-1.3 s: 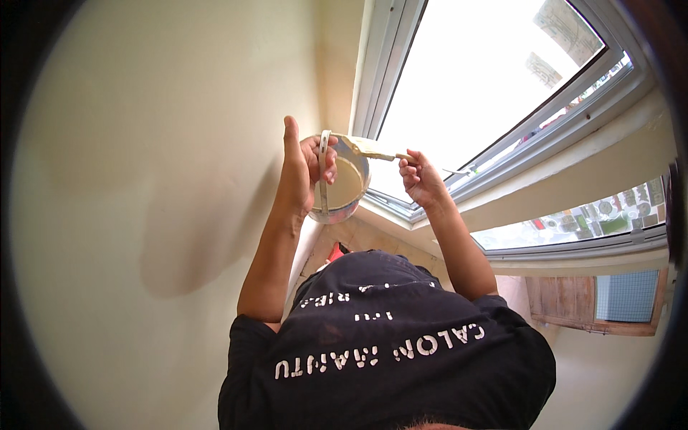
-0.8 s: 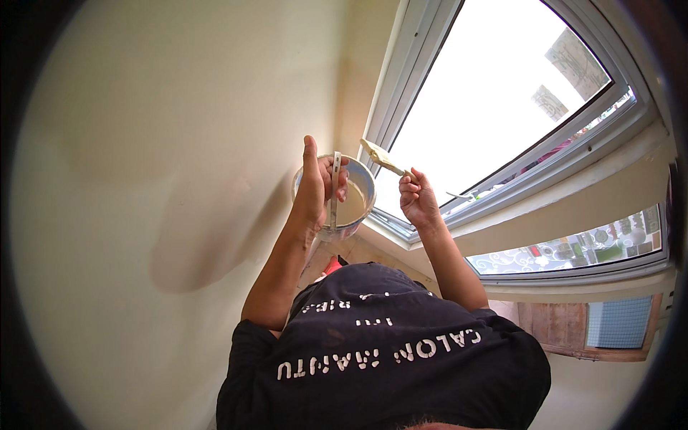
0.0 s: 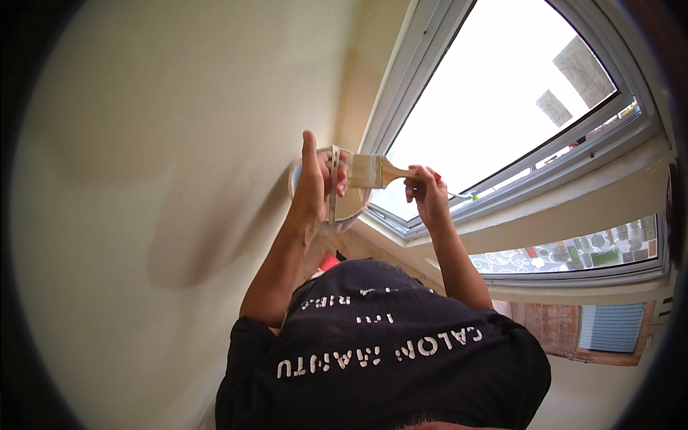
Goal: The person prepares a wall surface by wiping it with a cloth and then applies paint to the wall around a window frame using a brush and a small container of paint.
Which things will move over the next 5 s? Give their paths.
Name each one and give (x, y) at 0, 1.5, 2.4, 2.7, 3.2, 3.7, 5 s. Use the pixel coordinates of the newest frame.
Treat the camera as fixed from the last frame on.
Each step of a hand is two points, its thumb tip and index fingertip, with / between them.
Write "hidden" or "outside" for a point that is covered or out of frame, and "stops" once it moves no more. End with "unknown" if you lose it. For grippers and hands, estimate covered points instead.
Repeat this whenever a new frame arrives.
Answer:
small plastic paint bucket: (332, 188) (337, 225) stops
left hand: (302, 133)/(348, 158) (320, 185)/(344, 203) (311, 189)/(334, 207) (313, 190)/(336, 207) (314, 191)/(337, 209) (311, 192)/(334, 208) (318, 193)/(338, 212)

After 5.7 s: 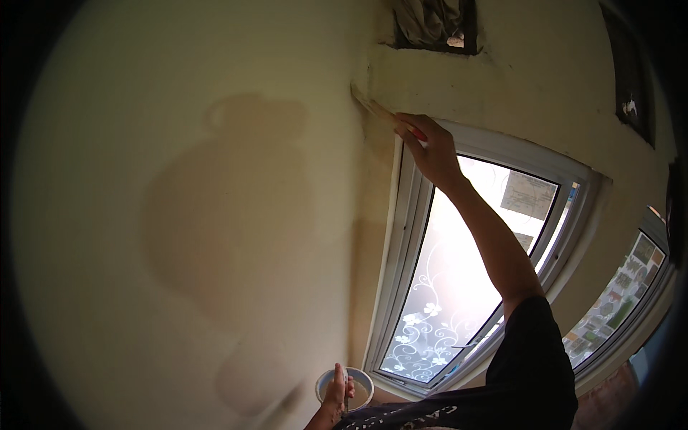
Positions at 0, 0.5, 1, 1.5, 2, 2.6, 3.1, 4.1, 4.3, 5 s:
paintbrush with red-tipped wooden handle: (383, 113) (392, 46) (379, 62) (387, 181) (400, 49) (378, 192) (387, 154) (403, 77) (396, 98) (367, 179)
left hand: (335, 365)/(353, 379) (337, 366)/(355, 380) (335, 368)/(350, 382) (344, 369)/(358, 383) stops
right hand: (404, 127)/(402, 114) (421, 42)/(415, 27) (392, 80)/(391, 64) (405, 191)/(403, 178) (407, 50)/(412, 51) (389, 191)/(392, 190) (388, 41)/(403, 39) (405, 71)/(411, 61) (382, 34)/(402, 37) (373, 180)/(380, 174)

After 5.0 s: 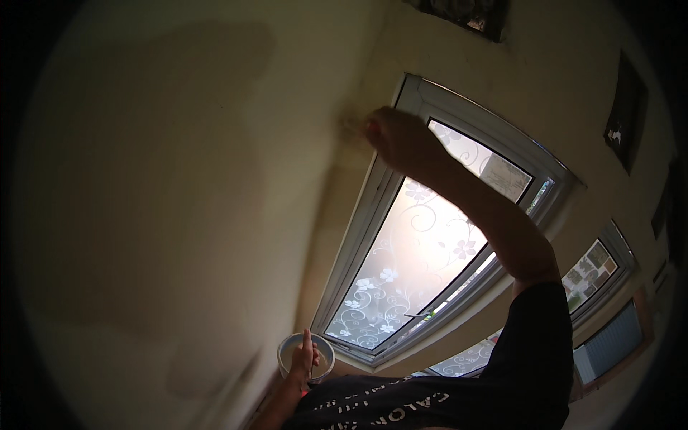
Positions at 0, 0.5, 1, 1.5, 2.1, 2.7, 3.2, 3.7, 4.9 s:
small plastic paint bucket: (306, 358) (307, 358) (308, 357) (308, 358) (307, 359) (309, 360) (308, 360) (313, 360) (334, 355)
paintbrush with red-tipped wooden handle: (360, 128) outside (389, 42) (363, 127) (368, 139) (355, 174) (371, 117) (389, 45) (361, 339)
left hand: (306, 330)/(318, 346) (304, 331)/(317, 346) (306, 331)/(317, 346) (306, 332)/(318, 347) (308, 333)/(318, 349) (307, 333)/(318, 349) (307, 333)/(318, 348) (310, 333)/(320, 348) (310, 314)/(332, 331)
right hand: (367, 129)/(374, 125) outside (396, 59)/(399, 48) (367, 167)/(358, 150) (376, 133)/(377, 132) (357, 208)/(355, 192) (380, 111)/(382, 113) (387, 75)/(386, 62) (377, 330)/(374, 330)

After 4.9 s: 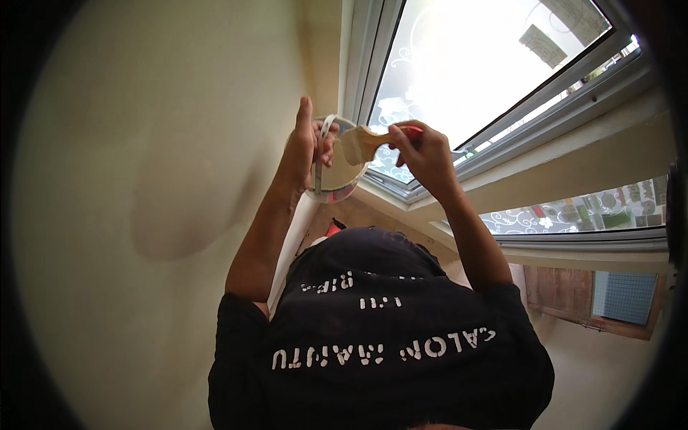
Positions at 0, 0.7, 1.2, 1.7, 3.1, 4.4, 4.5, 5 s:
paintbrush with red-tipped wooden handle: (372, 141) (344, 148) (354, 140) (360, 137) outside hidden hidden outside
left hand: (300, 100)/(336, 130) (300, 88)/(344, 124) (298, 87)/(344, 124) (295, 97)/(336, 129) (286, 116)/(319, 142) (290, 123)/(316, 149) stops
right hand: (392, 129)/(392, 132) (341, 132)/(349, 139) (359, 122)/(366, 132) (390, 124)/(380, 134) outside outside unknown

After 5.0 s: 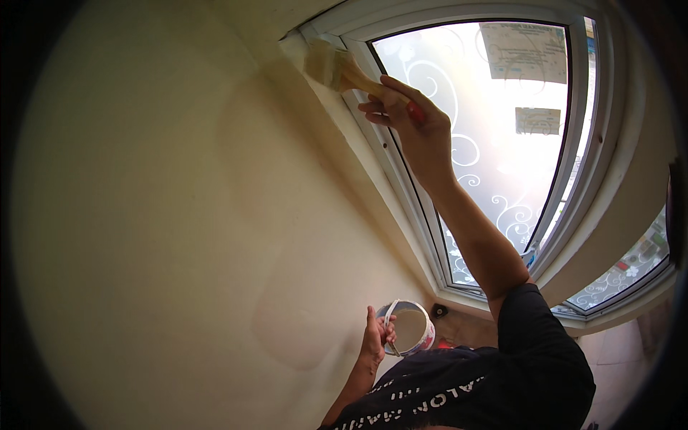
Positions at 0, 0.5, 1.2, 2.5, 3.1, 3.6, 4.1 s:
paintbrush with red-tipped wooden handle: (351, 77) (337, 62) (331, 58) (341, 64) (393, 147) (347, 78) (400, 164)
right hand: (390, 96)/(381, 81) (368, 88)/(358, 68) (372, 81)/(362, 64) (374, 79)/(365, 64) (423, 160)/(411, 149) (379, 73)/(369, 64) (431, 177)/(421, 165)

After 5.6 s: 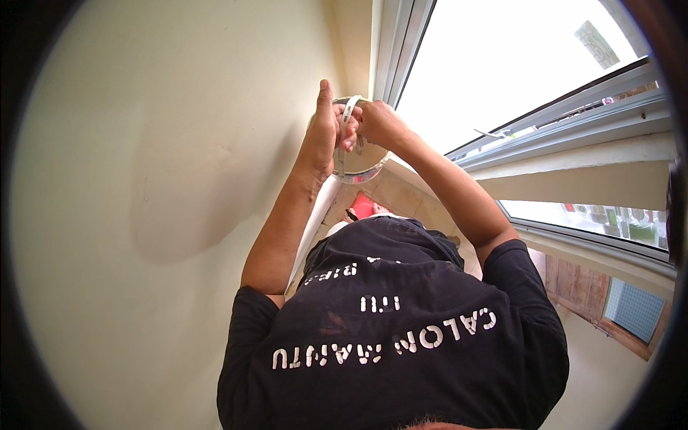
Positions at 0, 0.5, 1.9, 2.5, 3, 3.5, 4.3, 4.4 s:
small plastic paint bucket: (353, 144) (351, 138) (349, 155) stops
paintbrush with red-tipped wooden handle: (361, 138) (380, 122) hidden hidden hidden hidden hidden hidden
left hand: (320, 82)/(361, 114) (318, 83)/(362, 114) (313, 122)/(337, 143) (305, 129)/(328, 148) stops
right hand: (354, 122)/(365, 133) (398, 108)/(398, 114) outside unknown

